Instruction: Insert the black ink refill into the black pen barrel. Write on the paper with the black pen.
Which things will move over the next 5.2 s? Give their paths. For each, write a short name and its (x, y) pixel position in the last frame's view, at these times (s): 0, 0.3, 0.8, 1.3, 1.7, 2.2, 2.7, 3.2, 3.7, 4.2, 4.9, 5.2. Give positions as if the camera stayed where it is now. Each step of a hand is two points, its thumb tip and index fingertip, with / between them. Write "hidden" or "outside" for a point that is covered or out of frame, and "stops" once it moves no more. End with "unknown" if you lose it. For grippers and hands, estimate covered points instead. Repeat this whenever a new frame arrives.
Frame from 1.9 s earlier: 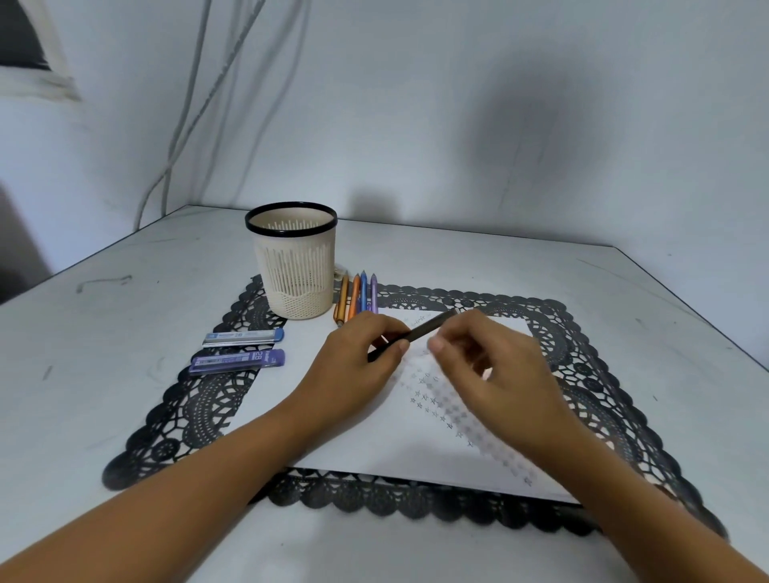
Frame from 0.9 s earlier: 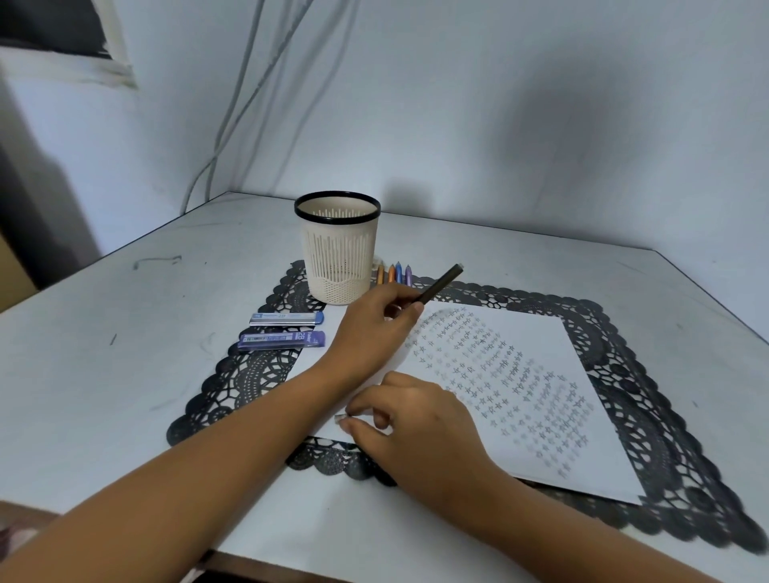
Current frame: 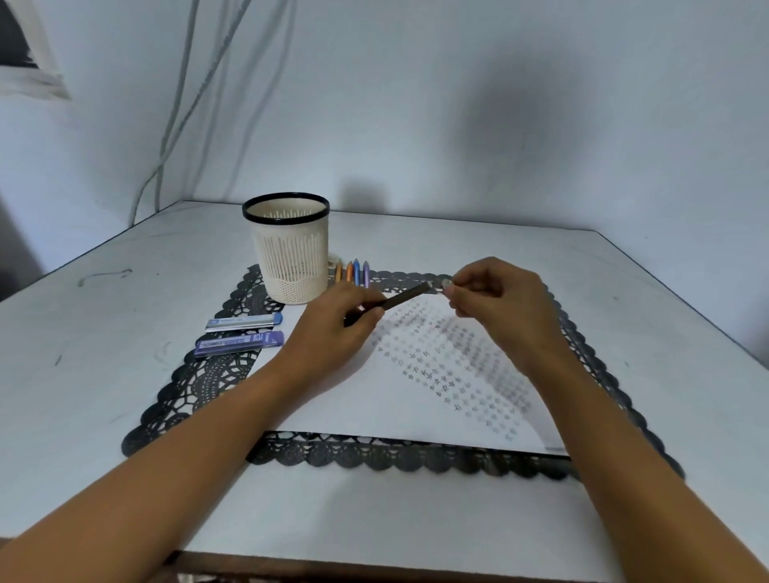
black mechanical pencil: (388, 303) (391, 309) (395, 309) (399, 308) (411, 305) (501, 312) (509, 322) (512, 323) (511, 321) (523, 262) (543, 284) (538, 288)
left hand: (378, 306)/(386, 294) (383, 310)/(391, 297) (384, 311)/(392, 299) (388, 314)/(392, 302) (403, 312)/(404, 290) (395, 332)/(401, 310) (397, 346)/(402, 318) stops
right hand: (445, 288)/(451, 282) (443, 296)/(448, 290) (444, 301)/(445, 290) (440, 288)/(437, 297) (438, 285)/(434, 286) (546, 273)/(517, 282) (565, 278)/(538, 309) (568, 277)/(541, 308) (570, 270)/(534, 301) (531, 237)/(508, 250) (506, 310)/(513, 312) (501, 314)/(504, 318)

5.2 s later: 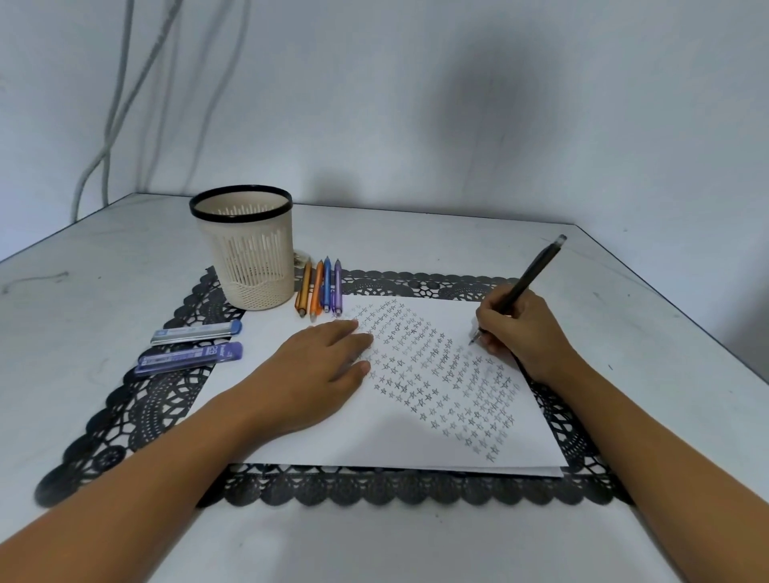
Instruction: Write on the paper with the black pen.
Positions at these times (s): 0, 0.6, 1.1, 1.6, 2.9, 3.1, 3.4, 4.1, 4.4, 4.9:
black mechanical pencil: (519, 288) (518, 289) (531, 289) (520, 290) (534, 266) (474, 274) (411, 270) (444, 319) (454, 329) (452, 328)
left hand: (372, 355)/(379, 321) (375, 356)/(378, 323) (372, 357)/(379, 322) (376, 356)/(378, 324) (374, 352)/(378, 326) (373, 326)/(381, 315) (366, 316)/(369, 319) (397, 369)/(396, 361) (397, 383)/(412, 361) (401, 378)/(409, 358)
right hand: (480, 316)/(484, 321) (480, 319)/(484, 324) (489, 314)/(498, 319) (485, 319)/(487, 323) (497, 274)/(490, 291) (440, 285)/(433, 298) (374, 282)/(373, 289) (496, 255)/(472, 297) (503, 265)/(487, 306) (501, 267)/(484, 307)

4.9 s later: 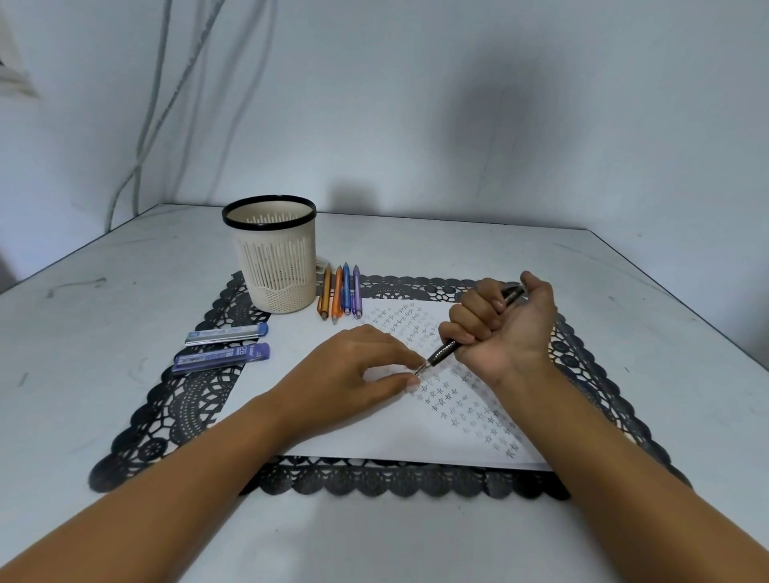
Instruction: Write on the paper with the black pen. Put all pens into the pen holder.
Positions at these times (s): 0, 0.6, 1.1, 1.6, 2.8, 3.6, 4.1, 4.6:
black mechanical pencil: (471, 328) (435, 290) (391, 276) (366, 283) (370, 289) stops
beige pen holder with black rim: (274, 254) (274, 254) (274, 254) (274, 254) (365, 211) (452, 293) stops
amber yellow mechanical pencil: (326, 292) (326, 292) (326, 292) (326, 292) (326, 292) (326, 292) (323, 297) (324, 275)
left hand: (422, 376)/(429, 357) (365, 315)/(370, 309) (398, 380)/(394, 329) (399, 380)/(391, 328) (399, 380)/(391, 328) (328, 272)/(338, 269) (305, 294)/(326, 288) (321, 278)/(326, 265)
right hand: (517, 270)/(502, 309) (488, 251)/(485, 264) (391, 290)/(395, 283) (369, 304)/(372, 301) (339, 203)/(364, 170) (435, 316)/(467, 256) stops

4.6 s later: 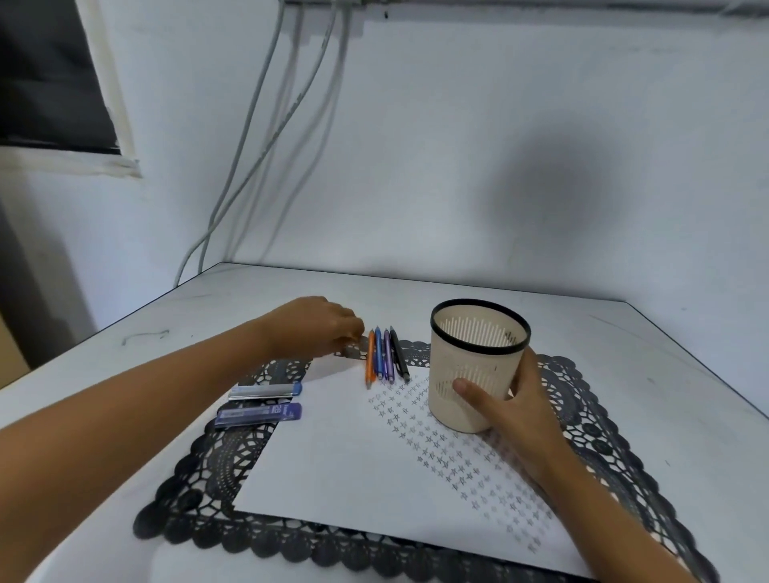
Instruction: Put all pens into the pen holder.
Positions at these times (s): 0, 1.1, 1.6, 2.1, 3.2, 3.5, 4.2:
amber yellow mechanical pencil: (357, 341) (492, 326) (495, 332) stops
orange mechanical pencil: (370, 358) (370, 358) (370, 358) (371, 360) (403, 232) (473, 304) (503, 334)
left hand: (354, 343)/(360, 331) (489, 336)/(475, 334) (458, 276)/(456, 281) (361, 369)/(376, 364) (397, 211)/(396, 196) (482, 279)/(481, 259) (448, 264)/(448, 260)

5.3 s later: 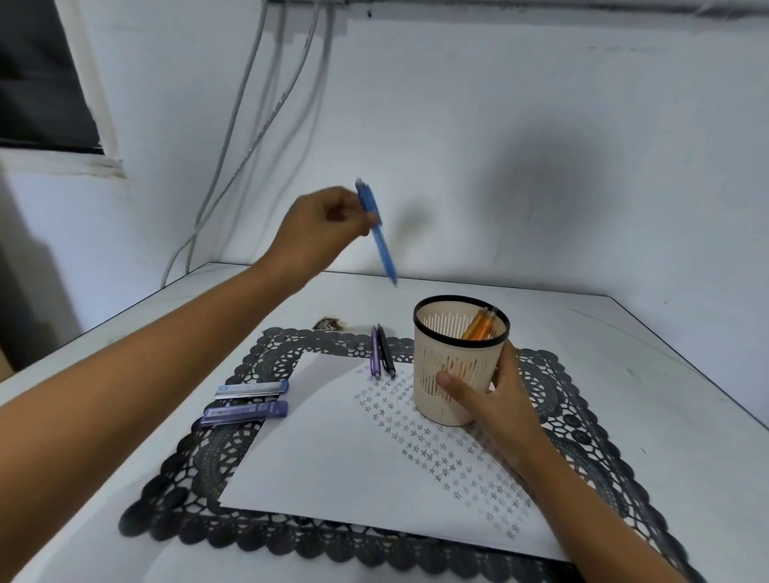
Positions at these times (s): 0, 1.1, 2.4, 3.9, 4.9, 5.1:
black mechanical pencil: (386, 351) (386, 351) (386, 351) (387, 342) (478, 319) (469, 320)
blue mechanical pencil: (377, 233) (482, 327) stops
purple mechanical pencil: (375, 352) (375, 352) (419, 241) (494, 331) stops
left hand: (375, 219)/(371, 219) (409, 282)/(409, 286) (409, 220)/(410, 223) (389, 338)/(390, 334) (480, 317)/(477, 299) (464, 292)/(464, 275)

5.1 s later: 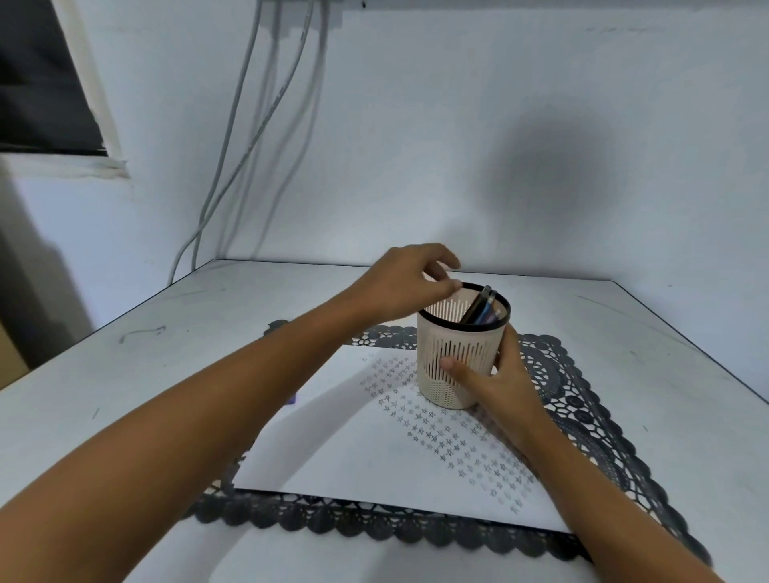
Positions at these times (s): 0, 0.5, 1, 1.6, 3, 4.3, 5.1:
beige pen holder with black rim: (459, 346) (458, 347) (457, 347) (458, 349) (458, 347) (459, 348) (442, 347)
lead case with blue cap: hidden (260, 384) (283, 346) (461, 303) hidden hidden hidden
purple lead case: (291, 399) (291, 399) (291, 399) hidden (277, 371) hidden hidden
left hand: (464, 278)/(463, 262) (288, 369)/(293, 377) (316, 326)/(317, 320) (459, 291)/(475, 280) (298, 364)/(306, 349) (385, 300)/(387, 290) (348, 363)/(343, 340)
right hand: (442, 363)/(474, 308) (444, 363)/(472, 314) (441, 363)/(472, 314) (444, 365)/(473, 314) (443, 365)/(473, 313) (443, 368)/(473, 309) (426, 365)/(462, 307)

